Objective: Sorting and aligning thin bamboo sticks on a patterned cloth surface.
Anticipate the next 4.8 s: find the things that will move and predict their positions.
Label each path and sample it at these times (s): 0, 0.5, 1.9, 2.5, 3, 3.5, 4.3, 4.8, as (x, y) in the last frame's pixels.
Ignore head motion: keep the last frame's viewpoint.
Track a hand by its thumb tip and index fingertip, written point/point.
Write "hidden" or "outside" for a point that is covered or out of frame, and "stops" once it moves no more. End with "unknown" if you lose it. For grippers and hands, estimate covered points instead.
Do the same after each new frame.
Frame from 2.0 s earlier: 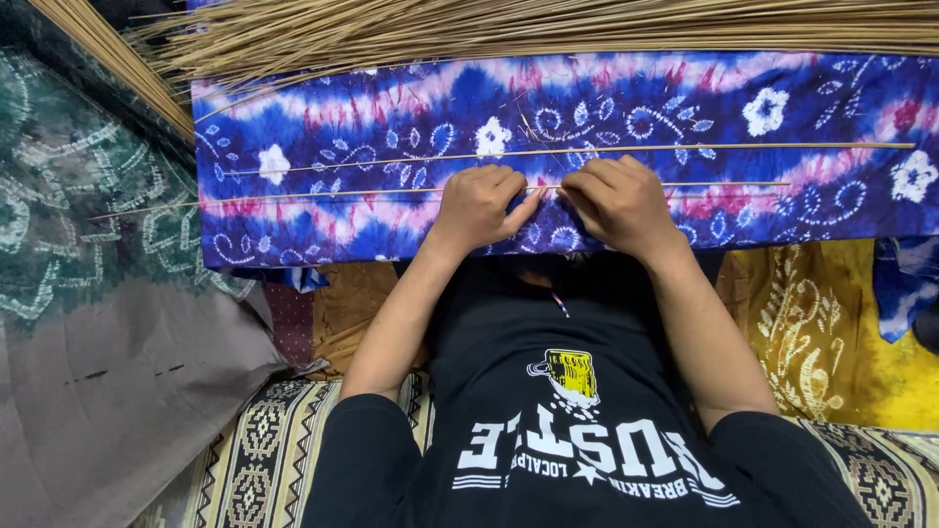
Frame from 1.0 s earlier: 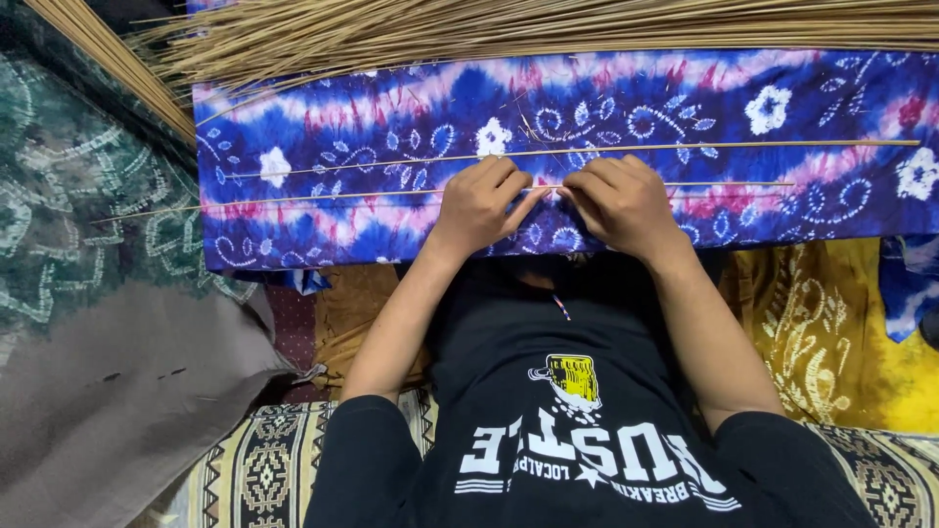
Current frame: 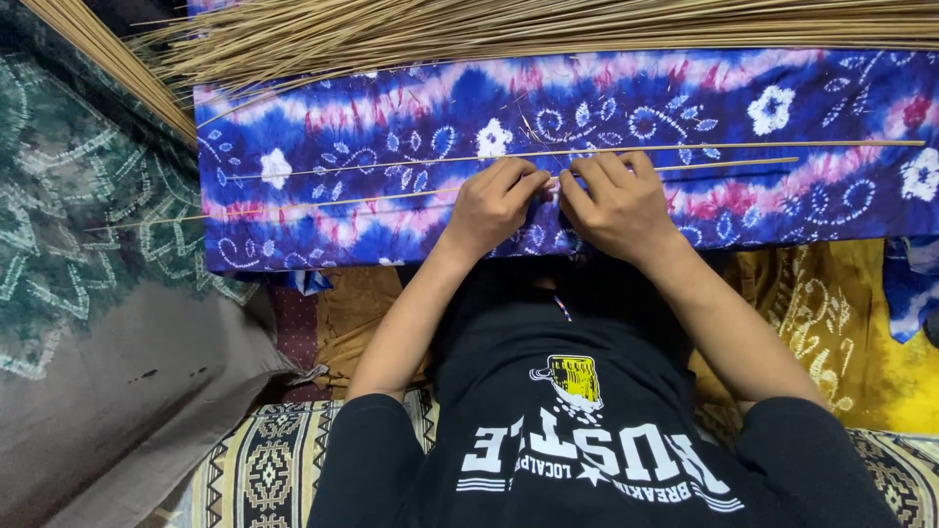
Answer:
thin bamboo stick: (442, 192) (431, 192) (409, 192) (394, 193) (414, 188) (392, 191) (403, 146) (402, 160)
left hand: (543, 172)/(544, 177) (542, 174)/(541, 178) (531, 176)/(533, 180) (536, 177)/(535, 180) (538, 176)/(538, 178) (527, 176)/(525, 185) (548, 129)/(534, 130) (549, 140)/(544, 138)
right hand: (560, 182)/(563, 177) (564, 185)/(569, 186) (554, 187)/(559, 188) (555, 192)/(559, 195) (562, 189)/(563, 189) (553, 175)/(546, 176) (575, 128)/(577, 125) (583, 142)/(582, 133)

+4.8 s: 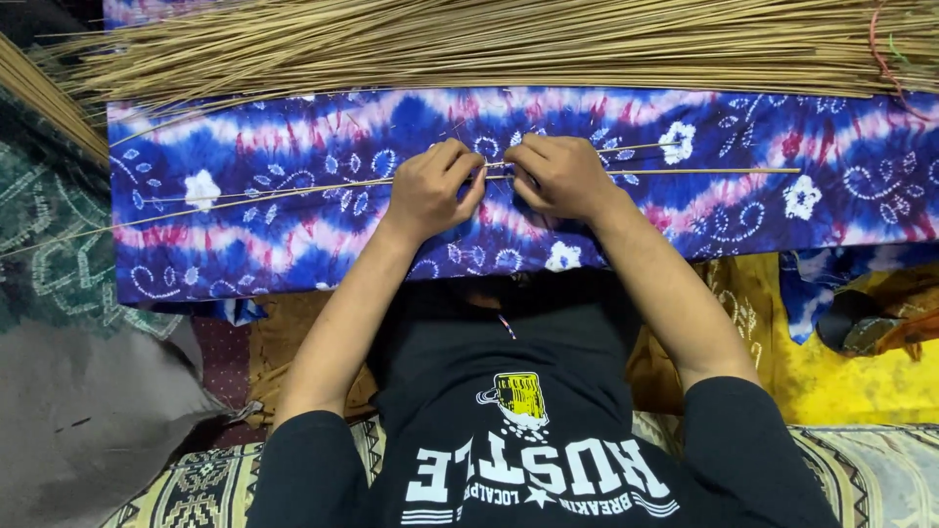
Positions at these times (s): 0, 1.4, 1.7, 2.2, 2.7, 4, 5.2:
thin bamboo stick: (337, 185) (336, 178) (333, 146) (307, 152) (305, 153) (309, 154) (369, 142)
left hand: (482, 168)/(478, 165) (472, 159)/(463, 161) (485, 133)/(474, 134) (475, 126)/(455, 131) (475, 135)/(462, 139) (468, 140)/(457, 145) (459, 137)/(448, 143)
right hand: (515, 170)/(513, 162) (510, 154)/(509, 152) (511, 134)/(510, 132) (542, 122)/(532, 117) (529, 135)/(529, 138) (537, 139)/(542, 140) (539, 133)/(548, 135)

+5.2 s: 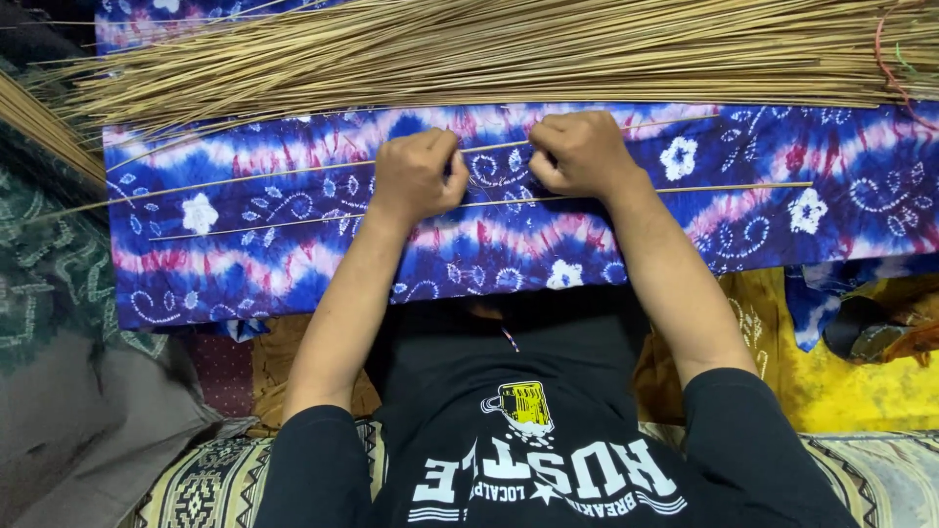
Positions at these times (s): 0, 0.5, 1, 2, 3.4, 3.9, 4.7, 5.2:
left hand: (458, 156)/(447, 162) (459, 154)/(444, 161) (458, 153)/(442, 162) (471, 159)/(452, 171) (482, 168)/(452, 170) (478, 166)/(451, 172) stops
right hand: (539, 149)/(549, 151) (543, 149)/(551, 150) (539, 149)/(546, 153) (527, 161)/(535, 165) stops

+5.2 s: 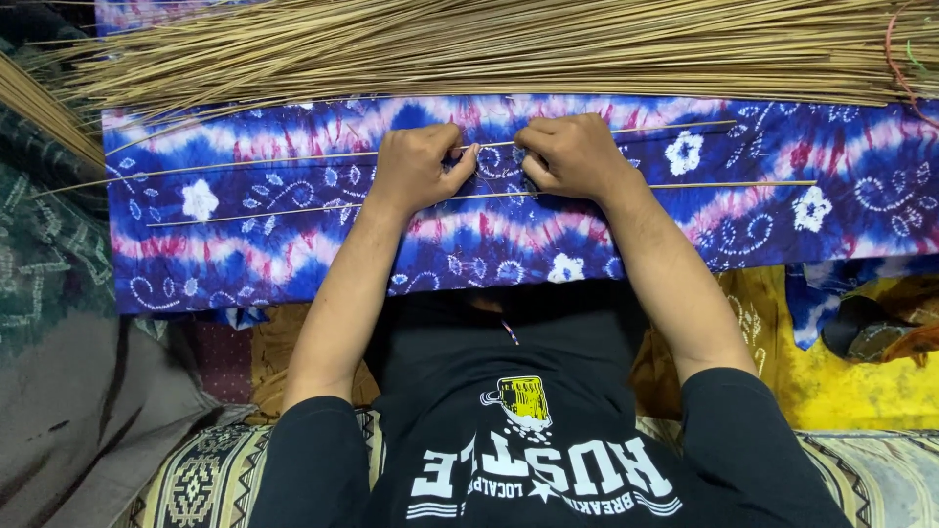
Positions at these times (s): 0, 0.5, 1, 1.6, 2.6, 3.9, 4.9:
thin bamboo stick: (377, 153) (382, 154) (381, 154) (379, 154) (375, 151) (368, 153) (331, 126)
left hand: (478, 152)/(451, 158) (479, 149)/(457, 155) (478, 150)/(458, 155) (478, 151)/(457, 155) (478, 142)/(461, 145) (481, 141)/(459, 148) (443, 112)/(426, 125)
right hand: (529, 151)/(535, 155) (527, 149)/(533, 153) (527, 149)/(536, 156) (528, 151)/(534, 152) (531, 143)/(527, 139) (511, 140)/(522, 139) (545, 112)/(551, 114)

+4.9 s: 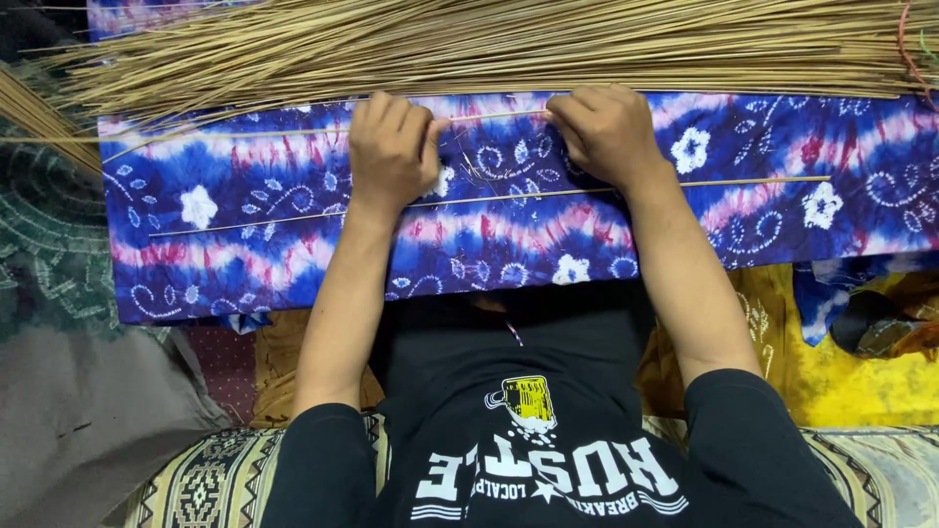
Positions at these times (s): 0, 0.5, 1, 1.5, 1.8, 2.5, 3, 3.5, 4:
thin bamboo stick: (330, 131) (319, 152) (336, 143) (364, 148) (393, 143) (478, 148) (564, 145) (582, 164) (601, 192)
left hand: (443, 114)/(426, 127) (457, 118)/(445, 134) (470, 124)/(453, 131) (481, 138)/(470, 148) (467, 134)/(459, 140) (482, 144)/(482, 149) (481, 143)/(481, 151) (487, 174)/(491, 184) (459, 211)/(459, 219)
right hand: (547, 111)/(554, 112) (569, 96)/(579, 108) (535, 121)/(560, 130) (523, 138)/(542, 151) (556, 120)/(573, 136) (526, 139)/(540, 152) (526, 136)/(533, 145) (537, 173)/(542, 178) (525, 205)/(528, 206)

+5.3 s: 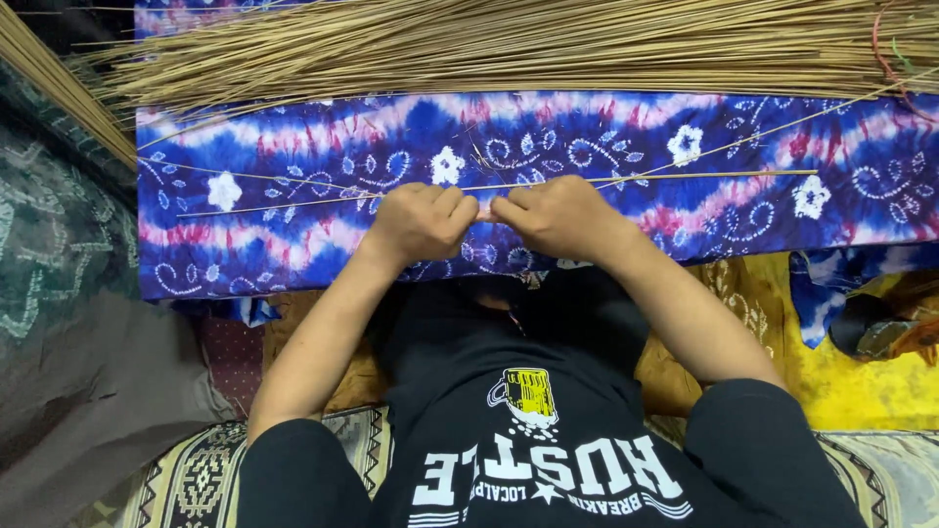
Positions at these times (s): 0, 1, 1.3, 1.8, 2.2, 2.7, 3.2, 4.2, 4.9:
thin bamboo stick: (536, 207) (522, 182) (476, 179) (474, 185) (479, 184) (476, 186) (463, 189) (487, 196) (503, 195)
thin bamboo stick: (497, 186) (497, 186) (497, 186) (500, 183) (501, 182) (496, 184) (497, 186) (524, 192) (529, 193)
left hand: (469, 206)/(454, 220) (298, 200)/(285, 212) (271, 196)/(271, 196) (285, 207)/(281, 199) (277, 209)/(281, 203) (332, 197)/(332, 197) (320, 197)/(320, 202) (337, 208)/(323, 217) (345, 210)/(331, 222)
right hand: (506, 211)/(505, 213) (666, 172)/(677, 168) (657, 172)/(661, 166) (652, 172)/(648, 169) (639, 177)/(635, 167) (602, 175)/(603, 177) (620, 181)/(606, 180) (628, 181)/(640, 186) (627, 184)/(641, 194)

